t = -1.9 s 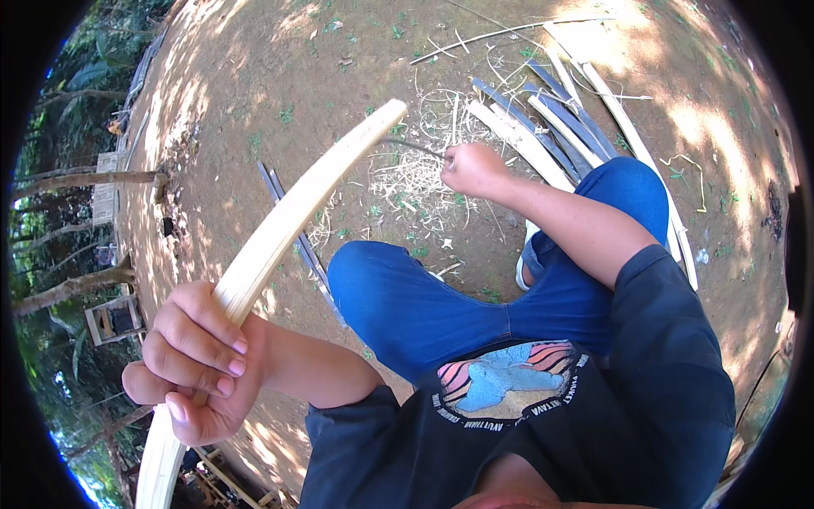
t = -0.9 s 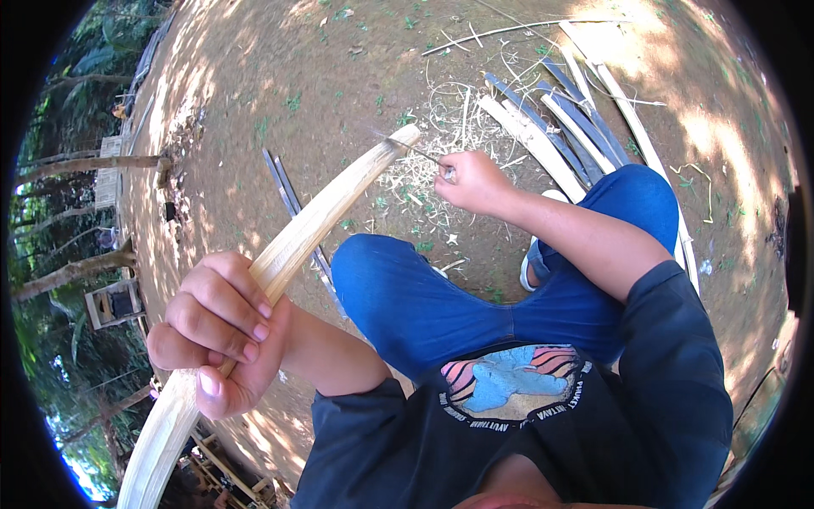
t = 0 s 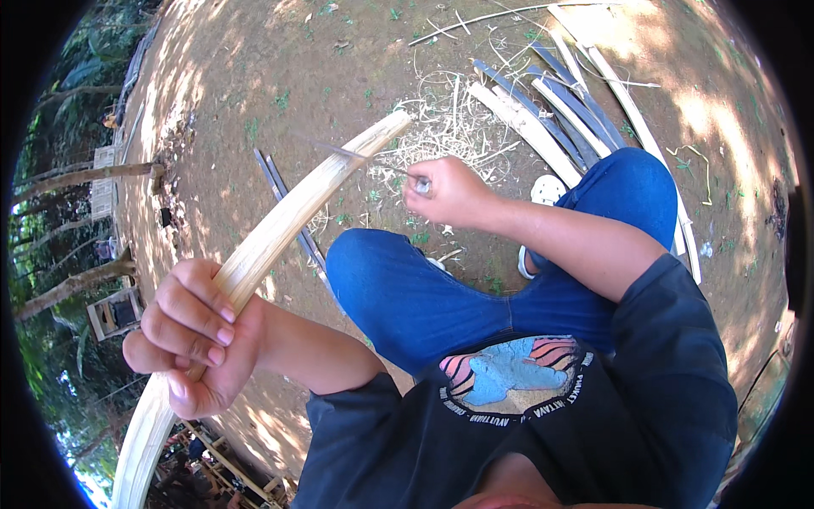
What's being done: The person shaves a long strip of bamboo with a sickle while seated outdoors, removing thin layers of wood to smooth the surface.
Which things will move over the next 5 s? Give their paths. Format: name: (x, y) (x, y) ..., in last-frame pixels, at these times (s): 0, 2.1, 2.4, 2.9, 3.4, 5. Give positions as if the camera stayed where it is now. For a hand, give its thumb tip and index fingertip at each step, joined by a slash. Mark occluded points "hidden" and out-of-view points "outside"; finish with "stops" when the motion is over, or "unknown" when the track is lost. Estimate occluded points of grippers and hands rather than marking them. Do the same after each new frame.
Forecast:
long pale bamboo strip: (273, 233) (332, 192) (328, 196) (337, 192) (343, 189) (308, 151)
curved metal sickle: (387, 165) (401, 197) (418, 195) (400, 194) (410, 185) (435, 181)
left hand: (171, 385)/(187, 370) (233, 195)/(271, 203) (232, 205)/(267, 209) (232, 201)/(269, 207) (236, 197)/(274, 206) (223, 137)/(236, 139)
right hand: (423, 176)/(425, 176) (415, 224)/(425, 226) (427, 220)/(431, 222) (422, 218)/(429, 221) (430, 216)/(435, 216) (443, 211)/(450, 214)

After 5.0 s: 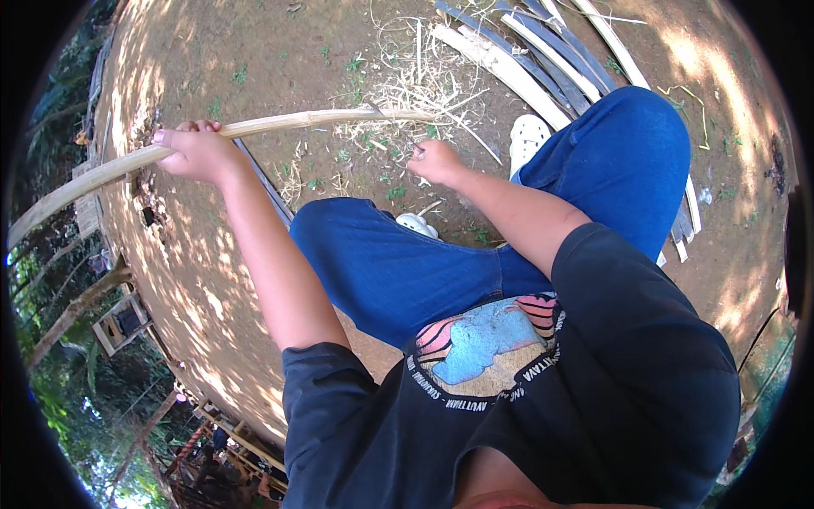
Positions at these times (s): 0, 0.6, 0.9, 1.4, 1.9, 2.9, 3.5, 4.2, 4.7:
long pale bamboo strip: (248, 127) (251, 127) (252, 123) (248, 121) (244, 121) (237, 164) (238, 163) (237, 154) (242, 158)
curved metal sickle: (399, 132) (348, 139) (397, 132) (404, 137) (408, 135) (354, 143) (320, 158) (411, 136) (418, 135)
left hand: (158, 137)/(173, 134) (155, 137)/(173, 137) (158, 132)/(176, 132) (159, 128)/(173, 125) (168, 125)/(168, 126) (185, 164)/(186, 167) (183, 166)/(185, 171) (178, 159)/(180, 161) (180, 163)/(182, 165)
right hand: (411, 163)/(420, 166) (367, 174)/(381, 175) (407, 162)/(413, 165) (413, 168)/(417, 169) (414, 163)/(423, 168) (368, 182)/(380, 183) (340, 195)/(355, 193) (417, 165)/(424, 168) (431, 162)/(435, 159)

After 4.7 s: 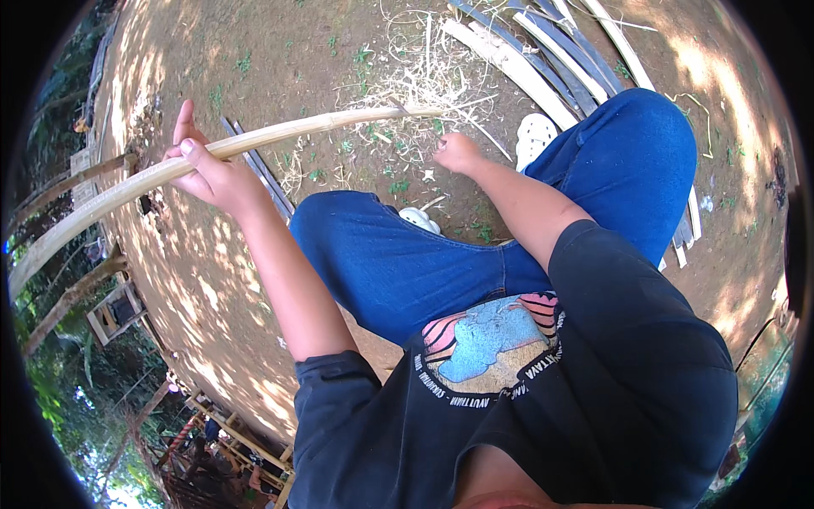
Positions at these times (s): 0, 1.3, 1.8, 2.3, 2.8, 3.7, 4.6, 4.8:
long pale bamboo strip: (248, 141) (242, 107) (245, 107) (245, 103) (251, 110) (279, 75) (275, 52) (268, 44)
curved metal sickle: (425, 129) (415, 128) (379, 131) (442, 137) (410, 147) (439, 134) (388, 110) (341, 87)
left hand: (182, 144)/(184, 146) (175, 105)/(178, 100) (176, 104)/(181, 95) (174, 99)/(176, 96) (175, 113)/(176, 111) (186, 63)/(190, 61) (189, 31)/(197, 29) (194, 20)/(191, 19)
right hand: (436, 156)/(441, 153) (423, 153)/(430, 157) (398, 167)/(404, 163) (442, 167)/(449, 173) (426, 177)/(432, 175) (438, 153)/(444, 155) (399, 147)/(409, 152) (338, 131)/(356, 138)

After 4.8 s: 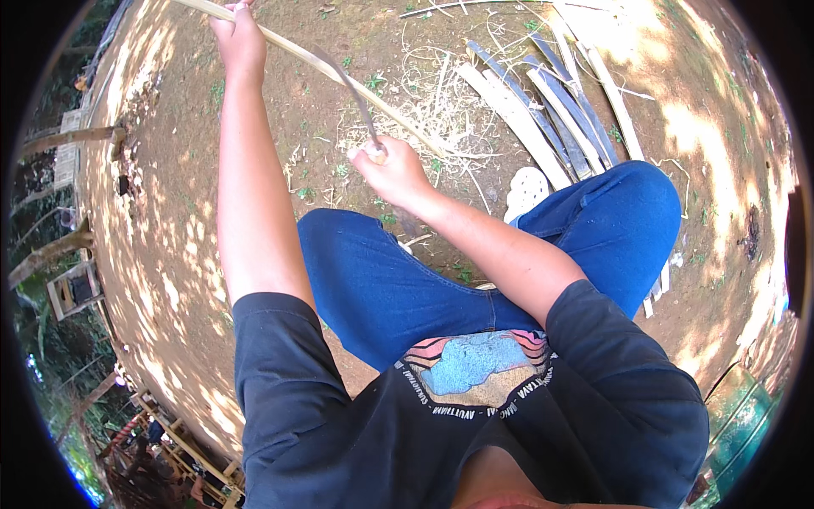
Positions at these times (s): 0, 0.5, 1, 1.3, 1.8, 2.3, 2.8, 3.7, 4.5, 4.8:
long pale bamboo strip: (299, 51) (291, 48) (302, 47) (302, 46) (276, 57) (242, 83) (144, 119) (187, 105) (191, 98) (207, 88)
curved metal sickle: (364, 112) (352, 98) (366, 99) (403, 129) (372, 132) (405, 109) (357, 103) (337, 131) (302, 131) (203, 124)
left hand: (237, 3)/(231, 1) (234, 2)/outside outside outside (228, 18)/(229, 12) (223, 71)/(213, 44) unknown
right hand: (353, 155)/(367, 165) (338, 145)/(357, 156) (350, 147)/(359, 157) (389, 166)/(395, 172) (370, 165)/(375, 165) (390, 147)/(395, 156) (338, 160)/(355, 171) (344, 183)/(357, 191) (312, 201)/(340, 207) (235, 201)/(275, 204)

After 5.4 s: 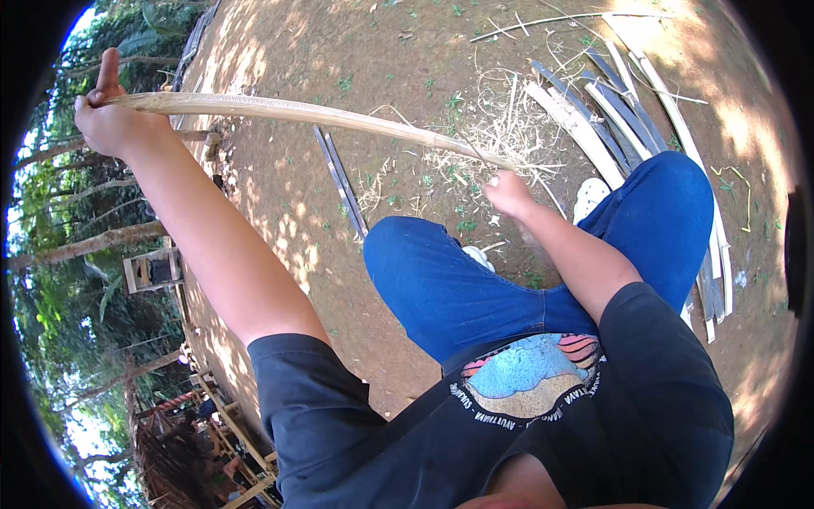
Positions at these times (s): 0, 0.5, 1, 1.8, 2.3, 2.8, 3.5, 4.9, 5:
long pale bamboo strip: (324, 116) (320, 119) (328, 121) (302, 111) (306, 110) (311, 122) (330, 134) stops
curved metal sickle: (481, 159) (436, 148) (438, 148) (337, 134) (270, 135) (296, 138) (318, 158) (390, 170) (373, 164)
left hand: (83, 106)/(100, 91) (75, 120)/(91, 101) (81, 122)/(95, 102) (82, 96)/(96, 92) (74, 98)/(88, 92) (70, 125)/(84, 114) (79, 135)/(91, 124) stops
right hand: (485, 185)/(492, 188) (442, 186)/(454, 192) (450, 185)/(455, 186) (348, 189)/(372, 195) (277, 193)/(299, 194) (322, 192)/(336, 191) (347, 203)/(362, 206) (403, 200)/(412, 204) (391, 203)/(400, 206)

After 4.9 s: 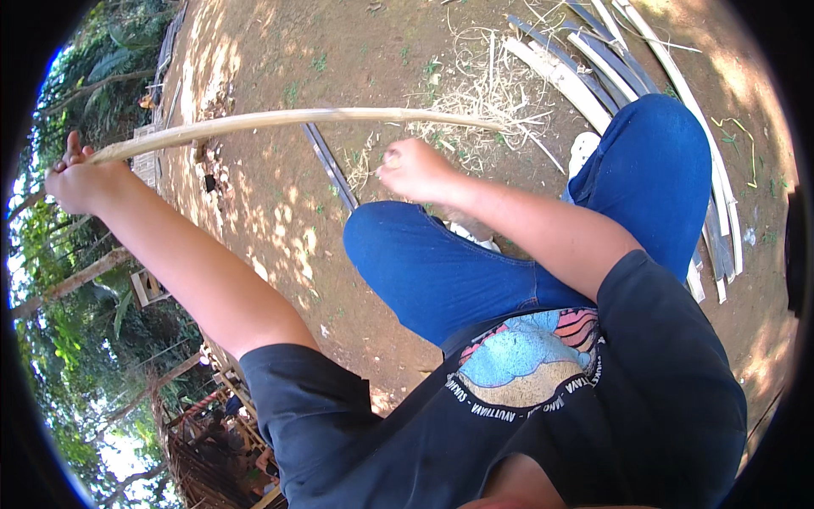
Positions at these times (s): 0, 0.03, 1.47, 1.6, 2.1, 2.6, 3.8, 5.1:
long pale bamboo strip: (299, 116) (298, 114) (298, 105) (301, 106) (307, 106) (305, 109) (310, 106) (254, 126)
curved metal sickle: (364, 140) (343, 136) (358, 121) (368, 121) (382, 126) (374, 123) (402, 126) (214, 172)
left hand: (55, 171)/(61, 165) (55, 170)/(61, 164) (52, 165)/(56, 156) (52, 168)/(56, 159) (58, 166)/(63, 157) (61, 171)/(65, 166) (49, 168)/(59, 157) (48, 194)/(60, 184)
right hand: (380, 170)/(391, 173) (367, 174)/(378, 176) (374, 166)/(386, 170) (388, 158)/(399, 164) (399, 165)/(408, 167) (399, 169)/(410, 172) (408, 166)/(416, 170) (266, 207)/(279, 198)

